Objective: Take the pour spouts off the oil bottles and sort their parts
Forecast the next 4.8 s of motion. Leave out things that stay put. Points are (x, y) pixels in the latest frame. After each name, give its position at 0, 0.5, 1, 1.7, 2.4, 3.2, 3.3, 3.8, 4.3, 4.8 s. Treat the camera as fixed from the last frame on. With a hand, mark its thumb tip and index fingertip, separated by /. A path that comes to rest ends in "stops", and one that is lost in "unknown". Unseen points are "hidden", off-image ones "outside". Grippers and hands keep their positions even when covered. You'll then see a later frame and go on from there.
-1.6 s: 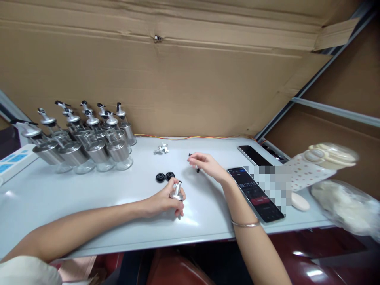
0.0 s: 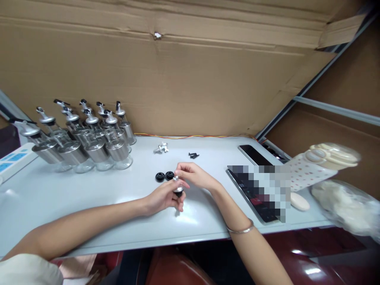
silver metal pour spout: (178, 187) (180, 186) (181, 185) (179, 183) (174, 187) (176, 193) (176, 192) (178, 190) (181, 192) (175, 169)
black rubber stopper: (179, 193) (180, 194) (180, 192) (179, 190) (174, 194) (176, 199) (176, 199) (178, 196) (174, 182) (170, 170)
left hand: (183, 182)/(186, 187) (184, 182)/(186, 190) (183, 181)/(187, 186) (178, 178)/(187, 186) (175, 177)/(172, 187) (179, 180)/(176, 194) (179, 179)/(176, 193) (181, 178)/(180, 191) (188, 198)/(186, 191) (179, 176)/(174, 166)
right hand: (173, 171)/(180, 178) (175, 172)/(185, 183) (176, 168)/(188, 179) (176, 165)/(188, 174) (172, 170)/(182, 179) (200, 160)/(198, 161) (201, 163)/(199, 163) (200, 167)/(195, 169) (196, 155)/(197, 161) (175, 164)/(184, 175)

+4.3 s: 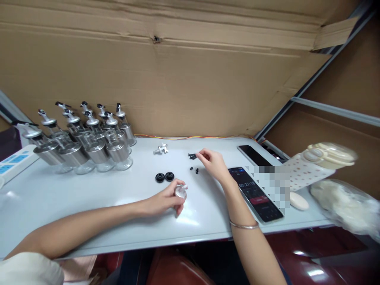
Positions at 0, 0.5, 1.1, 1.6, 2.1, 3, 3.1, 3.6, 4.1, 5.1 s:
silver metal pour spout: (180, 192) (175, 169) (173, 168) (166, 170) (170, 168) (177, 162) (178, 160) (181, 155) (177, 160) (167, 155)
black rubber stopper: (173, 182) (170, 170) (168, 168) (162, 171) (165, 167) (170, 161) (168, 157) (152, 154) (157, 169) (156, 171)
left hand: (187, 198)/(186, 191) (178, 177)/(174, 166) (168, 170)/(169, 168) (162, 165)/(160, 172) (170, 155)/(159, 169) (163, 161)/(169, 163) (160, 157)/(167, 159) (149, 154)/(152, 155) (159, 168)/(158, 171) (137, 155)/(139, 149)
right hand: (195, 156)/(197, 162) (175, 164)/(183, 175) (175, 166)/(180, 177) (168, 170)/(173, 182) (172, 170)/(174, 169) (181, 157)/(187, 176) (182, 156)/(185, 173) (185, 158)/(182, 159) (181, 161)/(181, 161) (169, 163)/(163, 160)

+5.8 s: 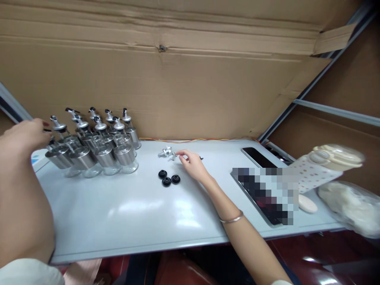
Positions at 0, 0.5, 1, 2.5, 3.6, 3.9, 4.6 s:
glass oil bottle with steel sleeve: hidden hidden (104, 179) (175, 198) (171, 204) (173, 207) (174, 206)
silver metal pour spout: hidden hidden (108, 164) (179, 175) (177, 186) (176, 181) (178, 178)
black spout flip lever: hidden hidden (116, 165) (181, 167) (187, 180) (177, 166) (177, 162)
right hand: (181, 156)/(175, 156) (182, 154)/(176, 154) (178, 154)/(173, 154) (165, 178)/(172, 179) (183, 187)/(167, 187) (176, 170)/(160, 190) (181, 165)/(164, 183)

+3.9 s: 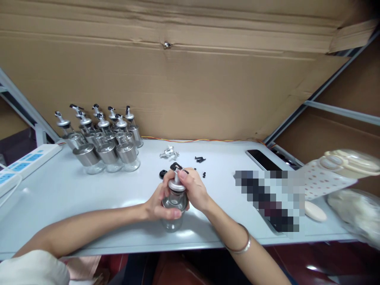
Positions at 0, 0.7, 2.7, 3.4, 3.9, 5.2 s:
glass oil bottle with steel sleeve: (173, 208) (174, 207) (66, 153) stops
silver metal pour spout: (176, 183) (179, 180) (205, 148) (187, 201) (184, 208) (184, 199)
black spout flip lever: (179, 168) (179, 163) (205, 140) (194, 191) (187, 197) (206, 161)
left hand: (181, 215)/(185, 206) (182, 218)/(186, 204) (72, 128)/(60, 124) (195, 215)/(193, 209) (195, 224)/(186, 222) (197, 211)/(190, 206)
right hand: (177, 171)/(160, 191) (182, 166)/(165, 184) (207, 141)/(204, 145) (189, 195)/(188, 194) (186, 201)/(179, 191) (209, 161)/(205, 159)

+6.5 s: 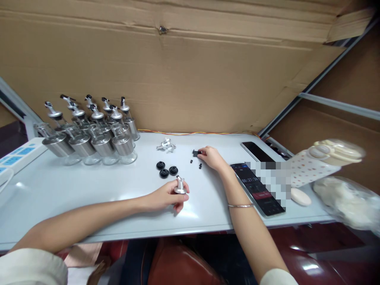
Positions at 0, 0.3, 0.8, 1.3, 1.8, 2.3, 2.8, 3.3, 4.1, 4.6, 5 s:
silver metal pour spout: (180, 188) (178, 184) (181, 184) (182, 183) (182, 184) (184, 188) (188, 202) (187, 194) stops
small black spout tip: (178, 177) (177, 173) (182, 174) (179, 173) (180, 175) (181, 177) (185, 163) (195, 155) (197, 162) hidden hidden
left hand: (192, 197)/(187, 193) (190, 193)/(181, 187) (188, 193)/(187, 183) (190, 187)/(188, 180) (187, 188)/(190, 184) (189, 196)/(194, 190) (193, 210)/(194, 201) (193, 204)/(194, 198) stops
right hand: (199, 154)/(196, 152) (189, 155)/(185, 157) (182, 174)/(180, 179) (177, 171)/(182, 176) (177, 170)/(178, 175) (180, 174)/(178, 179) (186, 157)/(187, 163) (198, 155)/(194, 156) (197, 157)/(194, 159) (194, 158)/(191, 161) (198, 158)/(190, 160)

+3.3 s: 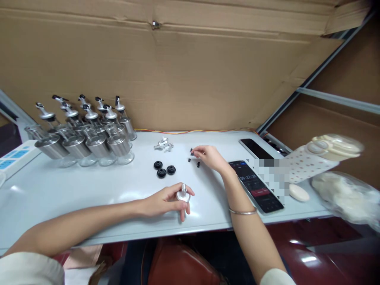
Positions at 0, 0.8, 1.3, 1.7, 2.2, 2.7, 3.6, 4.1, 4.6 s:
silver metal pour spout: (183, 194) (183, 193) (183, 193) (183, 193) (183, 193) (183, 193) (183, 193) (182, 190) (178, 172)
left hand: (190, 204)/(192, 197) (190, 203)/(192, 197) (190, 204)/(191, 197) (190, 203)/(191, 197) (190, 204)/(192, 198) (190, 203)/(192, 197) (190, 203)/(191, 197) (189, 200)/(190, 193) (180, 180)/(176, 168)
right hand: (196, 153)/(192, 155) (195, 156)/(191, 158) (192, 157)/(189, 160) (196, 157)/(188, 159) (197, 159)/(190, 161) (201, 159)/(192, 163) (200, 167)/(193, 164) (188, 170)/(183, 167) (182, 174)/(182, 171)

